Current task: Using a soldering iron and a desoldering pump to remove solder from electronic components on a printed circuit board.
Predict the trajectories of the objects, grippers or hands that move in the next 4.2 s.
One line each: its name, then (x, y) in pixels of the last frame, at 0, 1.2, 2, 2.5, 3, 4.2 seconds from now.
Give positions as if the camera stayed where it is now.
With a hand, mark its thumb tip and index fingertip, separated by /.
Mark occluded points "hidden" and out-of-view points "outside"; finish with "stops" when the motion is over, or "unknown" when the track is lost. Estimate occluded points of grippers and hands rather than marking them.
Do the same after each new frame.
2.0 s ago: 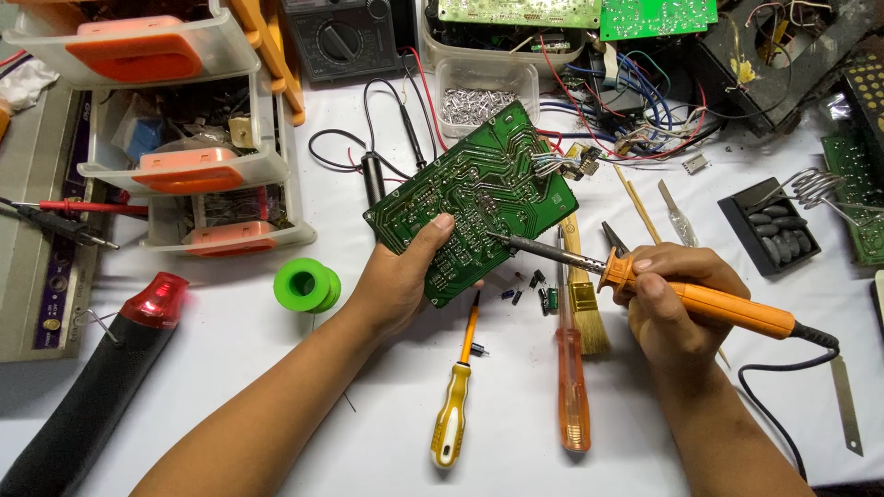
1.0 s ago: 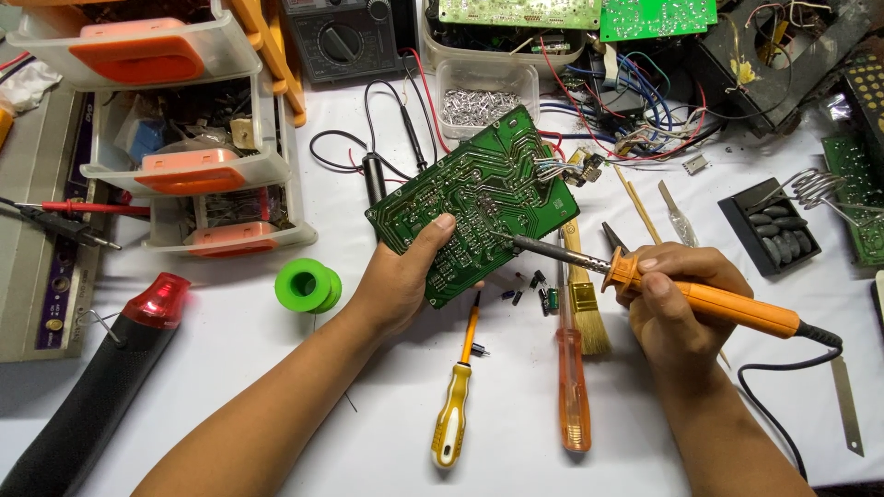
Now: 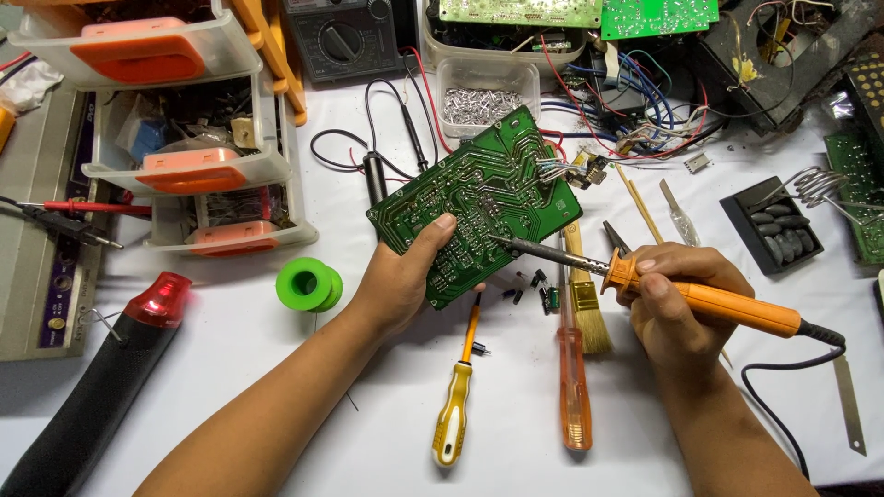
orange soldering iron: (660, 287) (665, 287) (662, 287) (658, 285) (659, 285) (778, 256)
right hand: (654, 277)/(651, 273) (662, 279)/(661, 275) (658, 278)/(657, 274) (652, 275)/(651, 271) (652, 275)/(653, 271) (802, 246)/(788, 249)

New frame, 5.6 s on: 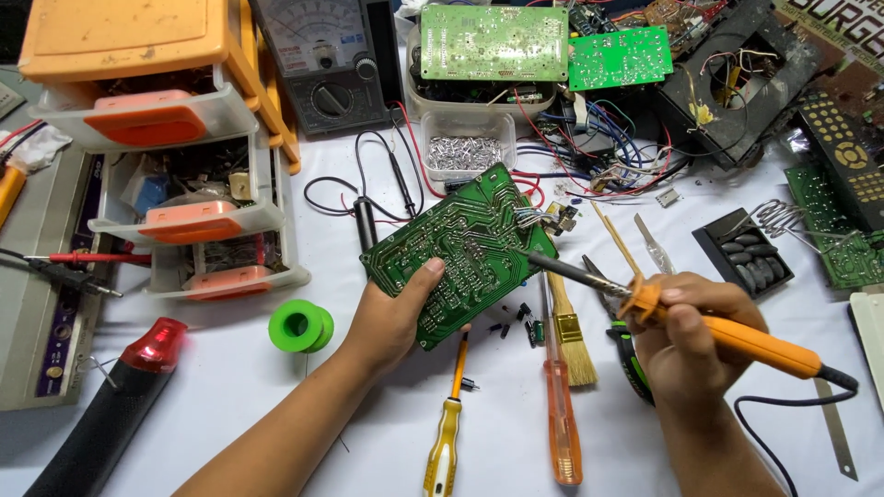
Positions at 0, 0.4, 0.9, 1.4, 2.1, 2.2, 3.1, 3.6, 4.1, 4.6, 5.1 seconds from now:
green circuit board with wired module: (460, 255) (460, 254) (460, 256) (459, 253) (386, 220) (351, 213) (235, 219) (314, 204) (377, 218) (427, 255) (447, 269)
orange soldering iron: (674, 315) (638, 318) (641, 317) (661, 313) (816, 256) (819, 258) (808, 259) (818, 259) (802, 281) (685, 321) (630, 330)
left hand: (440, 263)/(453, 260) (441, 263)/(454, 257) (442, 264)/(452, 261) (441, 263)/(454, 254) (353, 242)/(387, 260) (325, 241)/(371, 237) (235, 271)/(285, 186) (272, 223)/(302, 202) (331, 234)/(351, 210) (394, 256)/(411, 253) (411, 265)/(428, 249)
right hand: (678, 310)/(672, 303) (637, 311)/(632, 307) (638, 308)/(631, 305) (661, 305)/(657, 304) (837, 292)/(810, 283) (835, 293)/(808, 278) (821, 289)/(801, 286) (833, 294)/(810, 286) (835, 286)/(814, 280) (694, 316)/(688, 312) (634, 328)/(626, 320)

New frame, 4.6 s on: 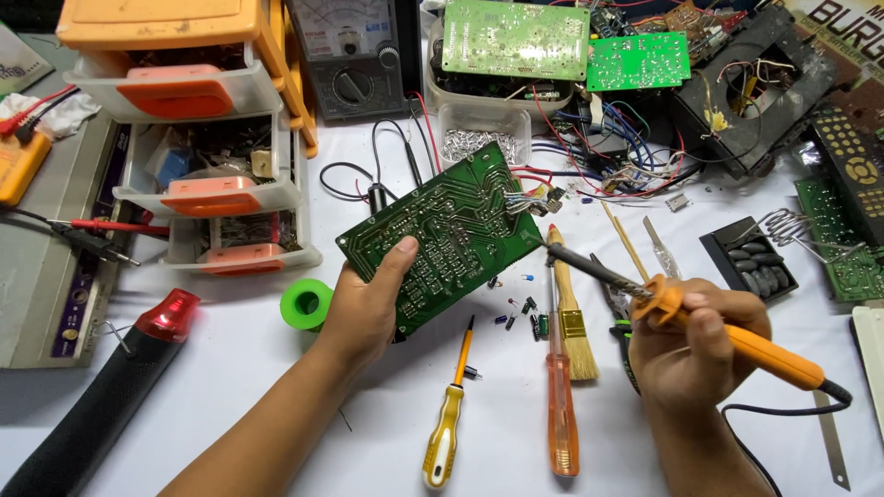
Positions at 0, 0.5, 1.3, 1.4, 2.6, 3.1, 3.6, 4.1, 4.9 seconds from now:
green circuit board with wired module: (441, 242) (460, 256) (458, 255) (458, 253) (451, 247) (452, 241) (432, 216) (272, 278) (350, 218)
orange soldering iron: (691, 318) (637, 323) (631, 326) (631, 326) (725, 320) (715, 322) (829, 264) (837, 249) (847, 255)
left hand: (409, 240)/(425, 239) (426, 250)/(442, 236) (428, 256)/(438, 248) (428, 256)/(436, 249) (423, 249)/(427, 243) (413, 238)/(422, 222) (388, 233)/(409, 224) (233, 298)/(330, 278) (281, 242)/(305, 190)
right hand: (701, 312)/(694, 308) (641, 321)/(633, 314) (633, 328)/(627, 317) (633, 328)/(627, 317) (740, 315)/(737, 311) (734, 326)/(726, 320) (848, 306)/(821, 296) (849, 291)/(829, 287) (863, 290)/(824, 287)

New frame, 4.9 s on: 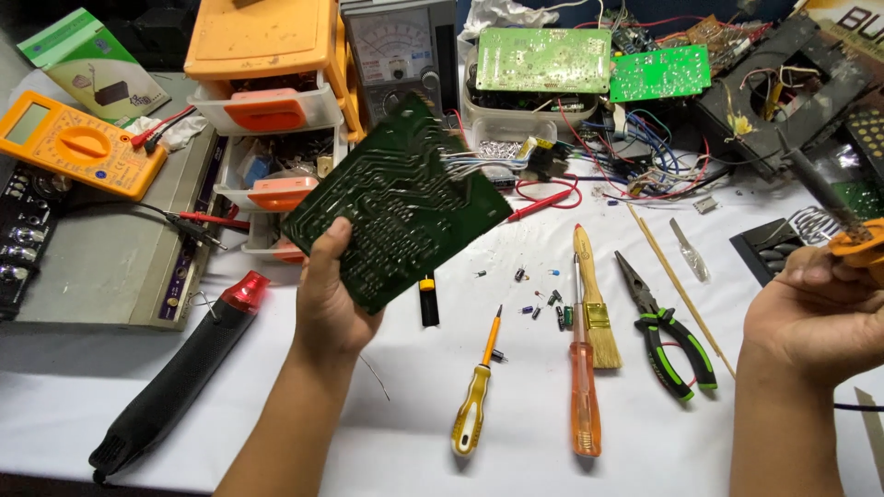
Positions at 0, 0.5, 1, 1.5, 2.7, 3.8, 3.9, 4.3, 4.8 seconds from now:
green circuit board with wired module: (396, 204) (465, 230) (483, 257) (486, 264) (486, 258) stops
orange soldering iron: (865, 244) (806, 271) (688, 301) (646, 305) (640, 306) (639, 306) (638, 306) stops
left hand: (343, 220)/(362, 183) (434, 225)/(437, 214) (451, 245)/(460, 242) (457, 252)/(467, 249) (453, 247)/(465, 245) (455, 251)/(471, 247) (453, 249)/(469, 249) (448, 246)/(461, 248) (450, 251)/(461, 249)
right hand: (882, 277)/(845, 276) (835, 264)/(819, 263) (699, 297)/(695, 291) (647, 304)/(641, 299) (642, 306)/(638, 298) (639, 303)/(633, 298) (636, 304)/(633, 297) stops

